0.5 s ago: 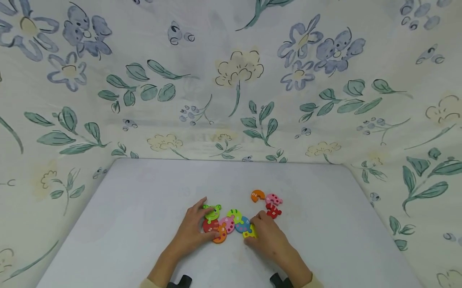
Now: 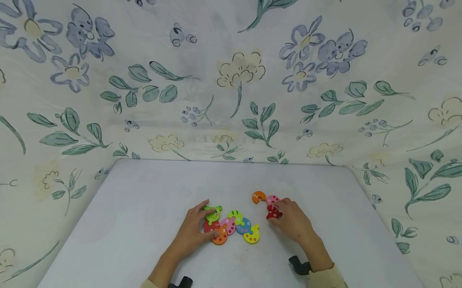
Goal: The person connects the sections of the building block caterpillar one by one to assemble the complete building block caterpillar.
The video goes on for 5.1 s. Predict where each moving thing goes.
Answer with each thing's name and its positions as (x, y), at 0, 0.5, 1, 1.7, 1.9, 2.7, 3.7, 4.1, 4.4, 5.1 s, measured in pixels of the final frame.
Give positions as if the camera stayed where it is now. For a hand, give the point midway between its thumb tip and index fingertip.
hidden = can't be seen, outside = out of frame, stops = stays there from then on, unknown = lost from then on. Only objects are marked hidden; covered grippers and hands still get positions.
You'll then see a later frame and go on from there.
red caterpillar block: (274, 212) (272, 214) (271, 214) (260, 227) stops
pink spotted caterpillar block: (273, 200) (273, 200) (273, 200) (273, 200) (273, 200) (274, 200) (273, 210) (266, 217) stops
right hand: (266, 214) (270, 210) (264, 216) (253, 230) (253, 231) (267, 202) (265, 213) (259, 220) stops

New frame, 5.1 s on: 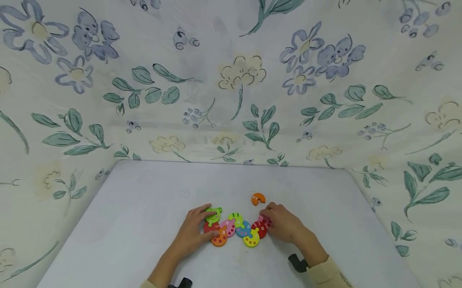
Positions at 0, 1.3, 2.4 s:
orange caterpillar tail block: (258, 198) (254, 204) (277, 227)
right hand: (258, 224) (249, 208) (269, 231)

